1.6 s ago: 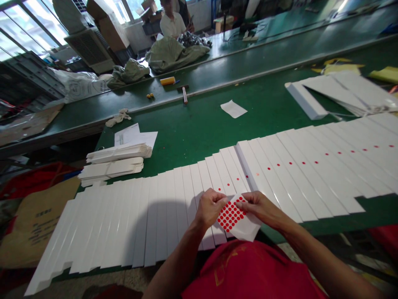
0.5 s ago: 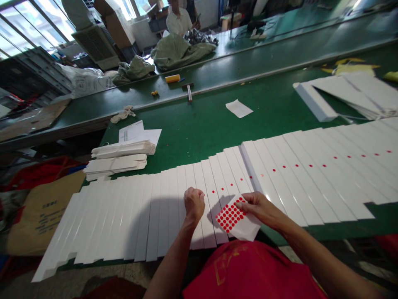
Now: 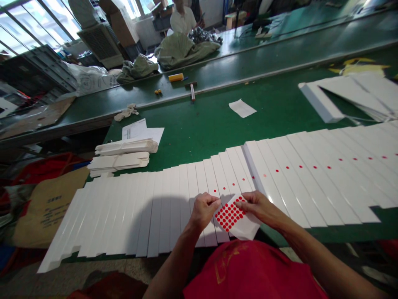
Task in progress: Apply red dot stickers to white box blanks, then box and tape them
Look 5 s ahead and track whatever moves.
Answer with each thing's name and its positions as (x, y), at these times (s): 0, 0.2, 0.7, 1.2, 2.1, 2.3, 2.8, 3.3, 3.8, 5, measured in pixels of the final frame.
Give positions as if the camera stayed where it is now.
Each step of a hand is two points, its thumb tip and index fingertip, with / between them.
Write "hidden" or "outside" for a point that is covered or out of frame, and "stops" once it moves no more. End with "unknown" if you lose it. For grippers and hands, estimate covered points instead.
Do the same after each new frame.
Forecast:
sheet of red dot stickers: (236, 218) (235, 218) (232, 220) (229, 220) (226, 221) (225, 222) (219, 225) (217, 224) (215, 223) (210, 224)
left hand: (219, 201)/(221, 205) (224, 205)/(225, 208) (201, 197)/(201, 201) (192, 197)/(194, 199) (209, 209)/(213, 212) (210, 211)/(212, 213) (186, 201)/(187, 202) (181, 200)/(184, 200) (192, 204)/(194, 208) (171, 200)/(173, 203)
right hand: (235, 204)/(236, 211) (233, 204)/(235, 211) (229, 205)/(234, 212) (227, 206)/(230, 213) (222, 207)/(224, 213) (221, 208)/(223, 214) (216, 209)/(220, 217) (214, 209)/(218, 217) (212, 209)/(215, 215) (206, 209)/(209, 216)

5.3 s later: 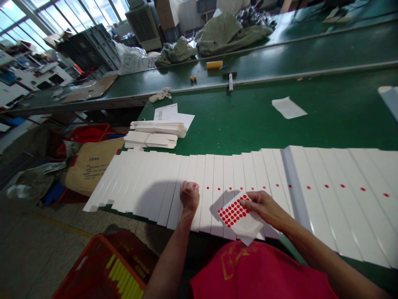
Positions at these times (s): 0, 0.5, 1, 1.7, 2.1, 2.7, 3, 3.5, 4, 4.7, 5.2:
sheet of red dot stickers: (240, 218) (239, 217) (239, 217) (233, 214) (230, 212) (226, 209) (226, 210) (221, 210) (219, 209) (215, 204) (217, 205)
left hand: (196, 186)/(196, 186) (218, 203)/(220, 205) (219, 205)/(220, 208) (184, 184)/(185, 186) (185, 186)/(186, 186) (205, 199)/(208, 200) (206, 202)/(207, 205) (176, 186)/(177, 187) (176, 186)/(175, 185) (205, 198)/(197, 186) (210, 200)/(200, 183)
right hand: (239, 202)/(239, 210) (239, 201)/(242, 209) (238, 202)/(241, 208) (232, 201)/(237, 207) (228, 198)/(229, 205) (224, 196)/(227, 201) (225, 195)/(225, 202) (220, 196)/(220, 202) (218, 195)/(219, 202) (218, 194)/(214, 192) (216, 190)/(216, 197)

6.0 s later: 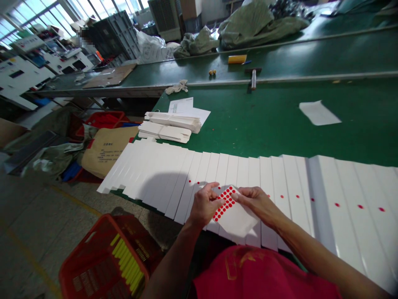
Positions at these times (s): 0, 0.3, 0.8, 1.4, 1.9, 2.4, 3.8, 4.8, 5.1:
sheet of red dot stickers: (234, 210) (235, 211) (233, 212) (231, 213) (225, 217) (220, 216) (215, 211) (212, 210) (211, 210)
left hand: (223, 202)/(219, 185) (222, 201)/(221, 186) (225, 191)/(227, 188) (220, 188)/(222, 191) (179, 180)/(180, 181) (179, 181)/(179, 179) (206, 193)/(208, 194) (177, 178)/(177, 178) (173, 177)/(173, 177)
right hand: (233, 196)/(232, 203) (233, 194)/(233, 200) (231, 195)/(237, 204) (229, 194)/(238, 205) (223, 196)/(232, 207) (218, 196)/(227, 206) (211, 193)/(219, 202) (210, 191)/(219, 201) (208, 191)/(217, 201)

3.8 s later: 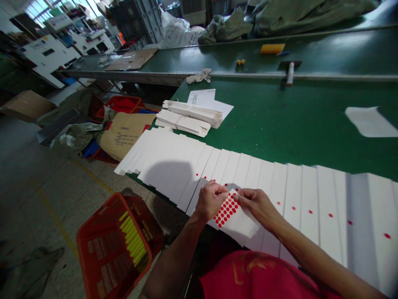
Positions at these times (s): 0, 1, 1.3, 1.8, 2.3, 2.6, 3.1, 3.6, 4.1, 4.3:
sheet of red dot stickers: (236, 215) (232, 213) (231, 213) (228, 210) (230, 210) (230, 210) stops
red dot sticker: hidden hidden hidden hidden hidden (193, 171) (183, 166) stops
left hand: (226, 194)/(228, 195) (192, 172)/(193, 172) (188, 170)/(188, 171) (204, 179)/(206, 182) (222, 191)/(224, 195) (192, 170)/(193, 171) (180, 165)/(181, 166) (207, 179)/(209, 181) (219, 191)/(221, 193) (205, 179)/(206, 180)
right hand: (233, 195)/(240, 206) (232, 193)/(240, 205) (230, 192)/(238, 204) (228, 191)/(238, 203) (228, 192)/(234, 202) (229, 189)/(236, 202) stops

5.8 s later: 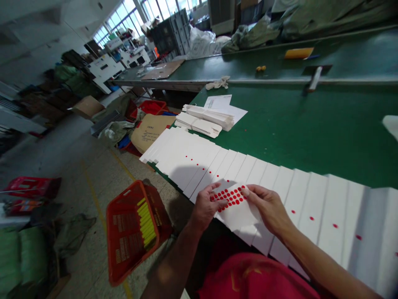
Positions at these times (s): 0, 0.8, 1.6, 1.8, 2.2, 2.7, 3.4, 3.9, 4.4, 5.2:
sheet of red dot stickers: (234, 206) (253, 204) (218, 190) (214, 185) (210, 182) (208, 182) (202, 166) (202, 166) (201, 166) (202, 162)
left hand: (231, 201)/(221, 184) (246, 203)/(233, 183) (209, 182)/(211, 183) (204, 179)/(206, 180) (178, 155)/(179, 156) (179, 154)/(181, 154) (196, 164)/(198, 164) (196, 164)/(197, 166) (175, 150)/(177, 152) (190, 158)/(192, 160)
right hand: (243, 192)/(242, 192) (255, 198)/(252, 195) (217, 183)/(220, 182) (213, 179)/(216, 179) (209, 177)/(212, 176) (207, 177)/(209, 176) (201, 161)/(206, 162) (199, 160)/(203, 160) (200, 161)/(204, 163) (200, 157)/(204, 158)

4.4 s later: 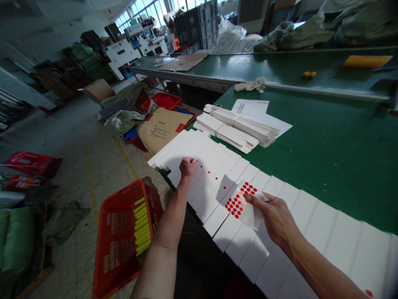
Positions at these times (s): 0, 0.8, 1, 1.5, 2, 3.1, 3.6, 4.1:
sheet of red dot stickers: (244, 204) (247, 199) (246, 199) (247, 200) (245, 200) (250, 199) (246, 197) (246, 191)
left hand: (194, 161)/(196, 163) (220, 181)/(221, 183) (232, 194)/(232, 194) (208, 172)/(209, 174) (187, 158)/(189, 160) unknown
right hand: (245, 197)/(248, 198) (248, 191)/(249, 191) (247, 192)/(247, 190) (246, 193)/(249, 191) (245, 195)/(246, 192) (249, 196)/(254, 194) (247, 193)/(248, 190) (247, 187)/(250, 186)

